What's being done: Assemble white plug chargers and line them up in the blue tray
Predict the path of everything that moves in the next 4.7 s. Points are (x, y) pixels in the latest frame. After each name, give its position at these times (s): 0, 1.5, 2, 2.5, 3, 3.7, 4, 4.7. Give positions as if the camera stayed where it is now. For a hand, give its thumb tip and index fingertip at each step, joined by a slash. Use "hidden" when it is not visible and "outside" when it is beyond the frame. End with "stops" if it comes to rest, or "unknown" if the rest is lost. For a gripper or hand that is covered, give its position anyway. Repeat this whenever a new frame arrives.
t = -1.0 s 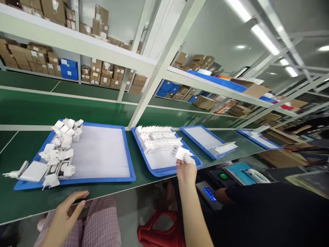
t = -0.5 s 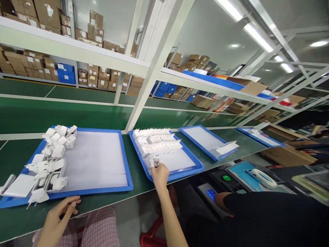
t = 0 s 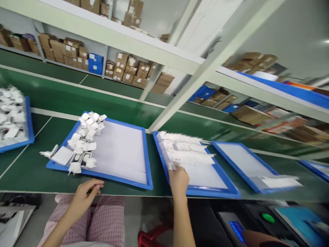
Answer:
white plug charger: (88, 161) (95, 164) (95, 213) (97, 229) (98, 225) (96, 224) (96, 225) (97, 218)
left hand: (100, 183)/(104, 184) (82, 183)/(83, 174) (99, 206)/(102, 192) (93, 216)/(104, 205) (88, 215)/(100, 208) (87, 209)/(99, 205) (88, 212)/(99, 206) (87, 209)/(99, 205)
right hand: (170, 164)/(174, 166) (87, 169)/(95, 157) (108, 218)/(101, 196) (106, 217)/(100, 220) (104, 221)/(100, 234) (104, 213)/(101, 222) (104, 217)/(99, 221) (105, 212)/(96, 208)

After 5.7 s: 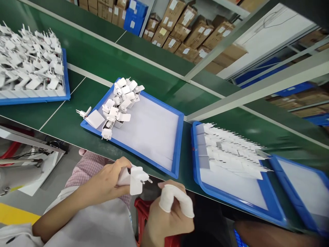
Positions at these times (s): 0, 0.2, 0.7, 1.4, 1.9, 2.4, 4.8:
white plug charger: (132, 178) (132, 173) (138, 190) (133, 202) (121, 161) (116, 157) (246, 181)
left hand: (130, 182)/(130, 169) (130, 176)/(133, 167) (139, 202)/(144, 197) (133, 211)/(138, 193) (118, 165)/(125, 153) (116, 151)/(121, 154) unknown
right hand: (163, 187)/(160, 190) (150, 190)/(149, 182) (149, 195)/(150, 190) (148, 216)/(146, 208) (123, 166)/(121, 157) (124, 158)/(120, 155) (248, 175)/(246, 178)

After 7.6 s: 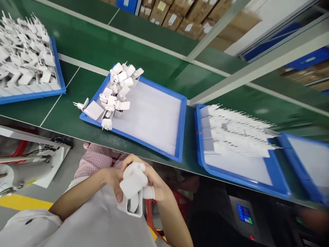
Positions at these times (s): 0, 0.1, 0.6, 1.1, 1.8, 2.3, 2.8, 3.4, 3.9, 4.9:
white plug charger: (133, 190) (130, 181) (125, 194) (123, 187) (122, 179) (121, 178) (123, 177) (123, 177) (130, 164) (126, 171)
left hand: (130, 204)/(133, 183) (130, 204)/(135, 187) (132, 198)/(139, 176) (128, 186)/(135, 170) (125, 177)/(131, 166) (123, 178)/(130, 166) (123, 175)/(132, 163) (126, 175)/(132, 161) (130, 172)/(132, 165) (130, 180)/(129, 170)
right hand: (136, 193)/(123, 180) (138, 175)/(131, 162) (139, 195)/(145, 177) (135, 183)/(130, 175) (133, 177)/(127, 173) (132, 179)/(126, 180) (132, 179)/(127, 180) (136, 175)/(132, 176) (133, 175)/(138, 161) (135, 181)/(132, 173)

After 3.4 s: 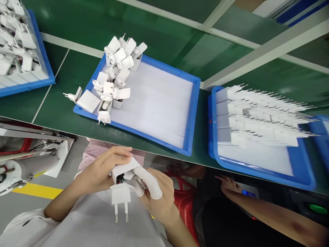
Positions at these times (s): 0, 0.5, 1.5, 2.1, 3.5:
white plug charger: (122, 180) (131, 163) (126, 173) (124, 145) (122, 143)
left hand: (127, 176)/(133, 162) (131, 171)/(134, 163) (131, 183)/(130, 170) (126, 148)/(127, 146) (121, 135)/(128, 139)
right hand: (138, 176)/(133, 178) (134, 175)/(140, 161) (137, 184)/(132, 180) (130, 150)/(124, 142) (127, 143)/(128, 142)

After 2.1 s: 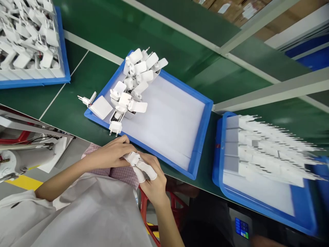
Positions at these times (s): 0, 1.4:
left hand: (132, 161)/(134, 159) (130, 149)/(136, 153)
right hand: (137, 165)/(134, 158) (135, 157)/(135, 156)

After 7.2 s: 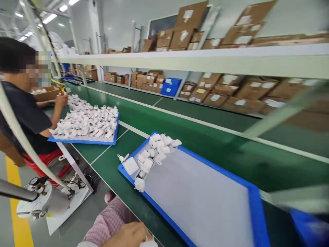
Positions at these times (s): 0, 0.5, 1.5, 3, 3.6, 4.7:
white plug charger: hidden outside outside outside (158, 244) (153, 222)

